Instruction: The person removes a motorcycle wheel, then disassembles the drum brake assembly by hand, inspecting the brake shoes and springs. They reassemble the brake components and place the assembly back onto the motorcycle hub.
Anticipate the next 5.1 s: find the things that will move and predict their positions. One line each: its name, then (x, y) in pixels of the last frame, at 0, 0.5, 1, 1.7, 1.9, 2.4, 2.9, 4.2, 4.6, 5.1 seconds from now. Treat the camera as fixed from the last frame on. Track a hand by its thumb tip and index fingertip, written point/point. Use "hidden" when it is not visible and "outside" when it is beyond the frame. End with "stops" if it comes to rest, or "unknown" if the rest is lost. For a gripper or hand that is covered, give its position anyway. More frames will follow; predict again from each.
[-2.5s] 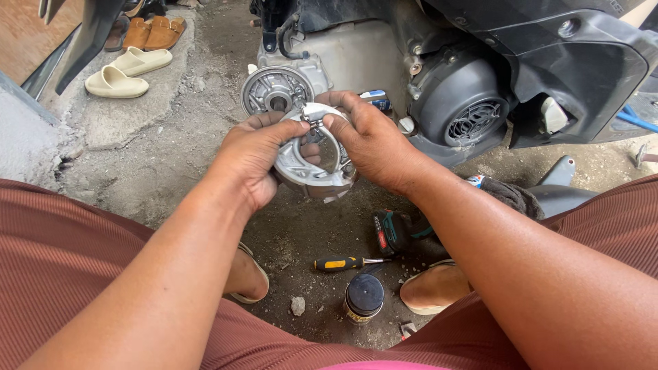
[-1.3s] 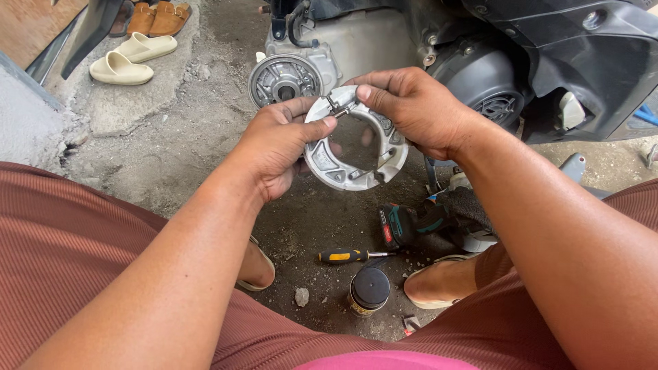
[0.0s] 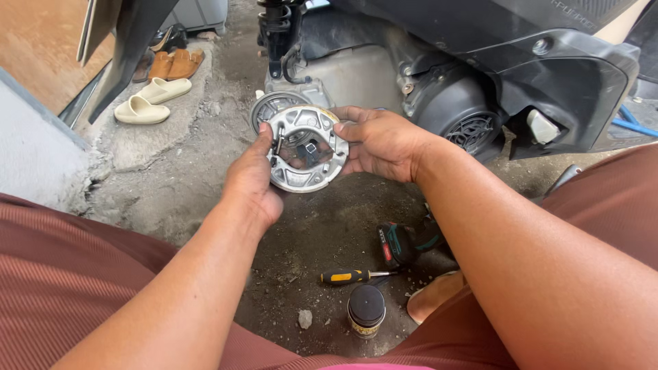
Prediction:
silver brake shoe assembly: (305, 149) (290, 126) (291, 129) (272, 134) (260, 133) (267, 138) (274, 146) (324, 159) (289, 153) (281, 138)
left hand: (262, 127)/(281, 133) (243, 131)/(260, 122) (249, 137)/(272, 132) (213, 132)/(261, 116) (200, 132)/(249, 111) (214, 144)/(260, 115) (230, 149)/(273, 119) (285, 147)/(298, 150) (272, 156)/(268, 144) (268, 137)/(273, 124)
right hand: (332, 118)/(317, 118) (315, 116)/(310, 103) (321, 126)/(319, 106) (308, 154)/(290, 97) (305, 158)/(287, 97) (289, 157)/(276, 109) (290, 152)/(281, 104) (336, 124)/(329, 122) (302, 142)/(308, 133) (297, 136)/(300, 127)

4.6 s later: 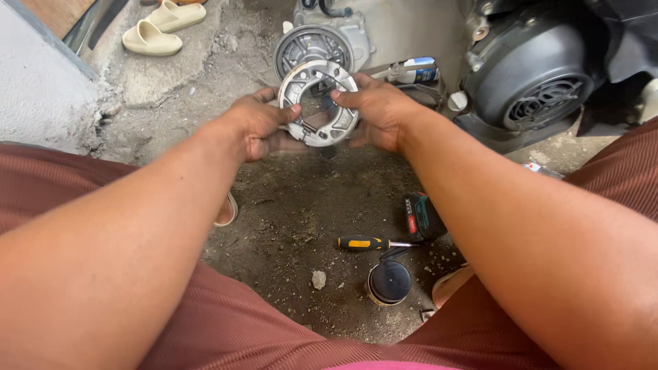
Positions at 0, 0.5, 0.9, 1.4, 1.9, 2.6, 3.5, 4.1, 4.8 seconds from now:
silver brake shoe assembly: (319, 103) (307, 85) (308, 79) (306, 72) (306, 74) (304, 69) stops
left hand: (299, 105)/(294, 91) (293, 82)/(299, 68) (291, 74)/(291, 62) (294, 71)/(298, 52) (295, 71)/(294, 49) (294, 64)/(313, 43) (287, 64)/(310, 43) (292, 88)/(282, 84) (289, 81)/(275, 49)
right hand: (336, 90)/(341, 80) (326, 84)/(329, 74) (328, 89)/(331, 80) (325, 80)/(330, 61) (328, 81)/(335, 74) (328, 82)/(331, 76) (320, 57)/(329, 76) (322, 43)/(339, 68) (318, 49)/(331, 72)

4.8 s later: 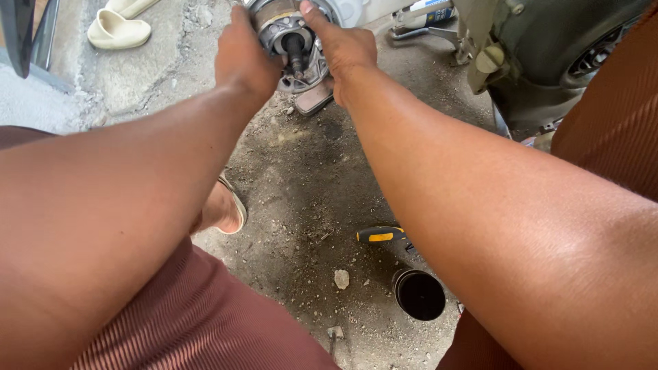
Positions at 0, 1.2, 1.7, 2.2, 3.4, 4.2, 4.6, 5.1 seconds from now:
silver brake shoe assembly: (292, 45) (299, 55) (302, 54) (299, 51) (301, 47) (302, 55) (306, 47) (302, 47)
left hand: (280, 63)/(252, 26) (273, 66)/(262, 45) (275, 63)/(264, 45) (270, 63)/(259, 45) (289, 47)/(281, 9) (305, 48)/(306, 23) (299, 21)/outside (273, 4)/(317, 38)
right hand: (307, 13)/(329, 37) (289, 99)/(337, 68) (295, 97)/(340, 65) (292, 101)/(337, 66) (319, 58)/(336, 48) (320, 62)/(332, 56) (348, 64)/(345, 57) (292, 5)/(304, 38)

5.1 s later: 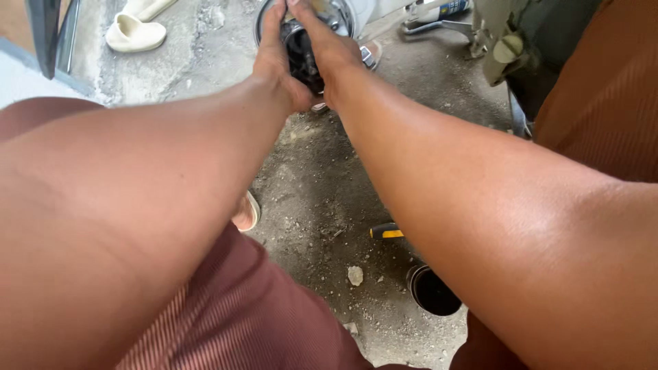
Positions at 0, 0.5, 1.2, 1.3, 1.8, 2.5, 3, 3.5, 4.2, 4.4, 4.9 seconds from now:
silver brake shoe assembly: (303, 43) (297, 28) (297, 28) (297, 28) (301, 24) (297, 22) (289, 40) stops
small metal axle spacer: hidden hidden hidden hidden hidden hidden hidden hidden (345, 197) (333, 141) (331, 48)
left hand: (276, 2)/(319, 37) (239, 5)/(288, 43) (241, 45)/(259, 73) (234, 29)/(257, 69) outside/(312, 12) outside/(313, 19) (296, 75)/(309, 93) (324, 199)/(319, 198) (344, 195)/(335, 191) (343, 142)/(335, 136) (351, 49)/(343, 41)
right hand: (294, 2)/(307, 37) (398, 32)/(366, 72) (421, 84)/(416, 104) (411, 72)/(410, 96) outside/(300, 20) outside/(332, 13) (430, 128)/(430, 137) (423, 162)/(431, 172) (384, 150)/(390, 155) (380, 148)/(386, 153) (374, 120)/(375, 129)

